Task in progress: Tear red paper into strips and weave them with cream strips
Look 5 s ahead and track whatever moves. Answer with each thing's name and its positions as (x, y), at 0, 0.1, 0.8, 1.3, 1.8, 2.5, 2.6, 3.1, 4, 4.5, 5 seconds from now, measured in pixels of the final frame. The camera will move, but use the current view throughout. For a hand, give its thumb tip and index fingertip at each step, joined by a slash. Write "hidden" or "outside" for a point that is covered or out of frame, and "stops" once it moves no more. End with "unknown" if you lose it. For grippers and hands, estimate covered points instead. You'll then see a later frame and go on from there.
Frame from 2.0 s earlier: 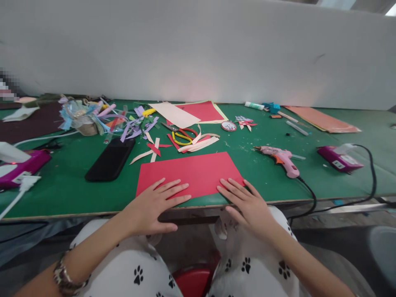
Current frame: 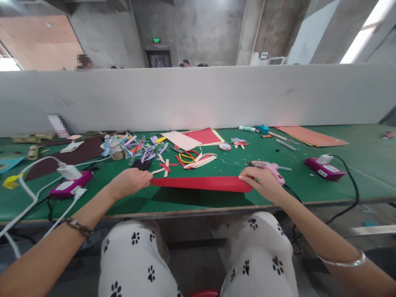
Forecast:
creased red paper sheet: (201, 183) (206, 180) (201, 195) (186, 197) (180, 198) (184, 201) (186, 201) (203, 188) (194, 189) (194, 188) (205, 189)
left hand: (151, 178)/(144, 182) (144, 174)/(137, 179) (207, 191)/(195, 197) (192, 188)/(184, 193) (184, 184)/(178, 190) (182, 181)/(176, 190) (172, 180)/(165, 189) (128, 166)/(126, 171) (191, 200)/(184, 202) (191, 215)/(193, 197) (169, 219)/(173, 201)
right hand: (241, 174)/(243, 183) (244, 173)/(244, 181) (214, 188)/(217, 194) (234, 181)/(236, 191) (230, 182)/(225, 181) (212, 186)/(217, 193) (218, 185)/(222, 192) (236, 176)/(239, 184) (216, 197)/(218, 202) (198, 208)/(195, 192) (219, 211)/(214, 191)

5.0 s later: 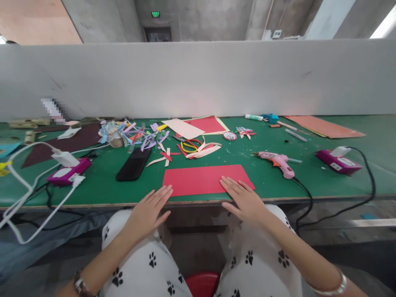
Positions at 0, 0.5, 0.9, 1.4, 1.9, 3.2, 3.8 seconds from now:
creased red paper sheet: (207, 180) (200, 184) (213, 177) (182, 175) (210, 184) (189, 184) (176, 198)
left hand: (169, 209)/(174, 191) (168, 201)/(174, 198) (183, 188)/(183, 188) (148, 179)/(153, 180) (170, 181)/(175, 183) (144, 158)/(150, 157) (190, 176)/(180, 183)
right hand: (222, 203)/(217, 183) (232, 199)/(231, 183) (191, 185)/(191, 190) (245, 166)/(242, 172) (180, 180)/(185, 187) (216, 169)/(219, 174) (195, 180)/(204, 179)

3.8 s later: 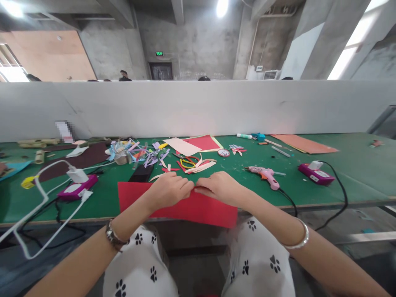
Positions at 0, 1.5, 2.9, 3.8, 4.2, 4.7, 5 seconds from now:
creased red paper sheet: (179, 204) (188, 188) (198, 190) (197, 192) (194, 189) (204, 191) (208, 189)
left hand: (191, 185)/(183, 192) (182, 186)/(180, 189) (193, 197)/(191, 202) (195, 198)/(192, 201) (200, 199)/(197, 201) (187, 198)/(184, 202) (165, 192)/(162, 200)
right hand: (194, 188)/(202, 189) (214, 182)/(221, 187) (198, 198)/(198, 201) (228, 191)/(225, 192) (206, 198)/(207, 202) (217, 195)/(219, 202) (222, 190)/(224, 198)

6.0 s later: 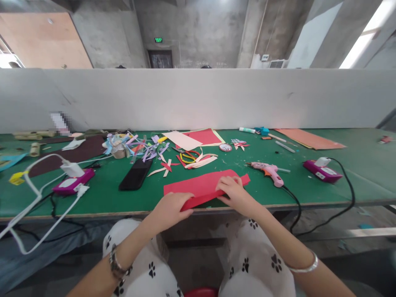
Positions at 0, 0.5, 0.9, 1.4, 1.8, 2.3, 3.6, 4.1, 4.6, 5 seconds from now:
creased red paper sheet: (204, 188) (207, 181) (204, 194) (181, 204) (188, 203) (195, 212) (194, 215) (195, 214) (194, 210) (182, 210)
left hand: (191, 210)/(194, 198) (204, 230)/(211, 211) (212, 227)/(214, 216) (179, 150)/(179, 146) (180, 155)/(179, 160) (202, 166)/(197, 176) (205, 165)/(198, 176) (205, 165)/(199, 176) (203, 167)/(200, 175) (196, 169)/(193, 177)
right hand: (219, 194)/(216, 194) (232, 180)/(225, 180) (226, 180)/(219, 183) (194, 183)/(188, 185) (198, 184)/(193, 186) (203, 168)/(206, 178) (206, 168)/(210, 179) (207, 169)/(211, 180) (210, 166)/(212, 178) (187, 149)/(185, 150)

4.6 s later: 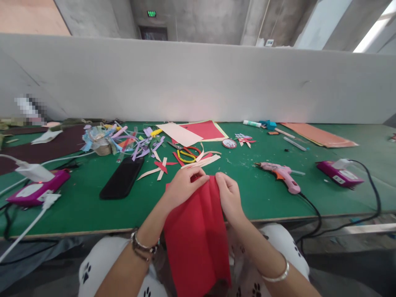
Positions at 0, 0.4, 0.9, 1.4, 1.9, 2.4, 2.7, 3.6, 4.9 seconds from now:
creased red paper sheet: (197, 235) (181, 234) (181, 230) (179, 230) (181, 228) (181, 227) (181, 226) (199, 221) (194, 218)
cream paper sheet: (179, 134) (179, 134) (179, 134) (179, 134) (190, 127) (192, 119) (201, 129) (204, 131) (204, 131)
left hand: (209, 175)/(204, 184) (199, 177)/(195, 186) (200, 176)/(196, 185) (199, 177)/(195, 186) (197, 175)/(193, 185) (197, 175)/(193, 184) (197, 175)/(193, 184) (198, 170)/(196, 178) (187, 165)/(185, 173)
right hand: (218, 172)/(219, 188) (185, 146)/(183, 147) (178, 146)/(184, 149) (183, 148)/(188, 148) (205, 131)/(201, 129) (210, 127)/(207, 129) (215, 138)/(210, 136) (199, 160)/(207, 173) unknown

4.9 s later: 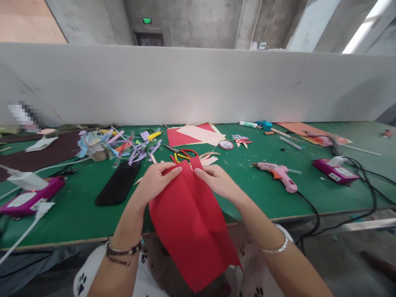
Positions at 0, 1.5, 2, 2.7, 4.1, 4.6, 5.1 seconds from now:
creased red paper sheet: (191, 221) (195, 199) (191, 195) (190, 197) (186, 192) (195, 201) (190, 186)
left hand: (182, 168)/(181, 176) (170, 157)/(171, 164) (167, 157)/(168, 166) (165, 155)/(167, 159) (162, 155)/(161, 167) (172, 159)/(174, 167) (172, 157)/(172, 164)

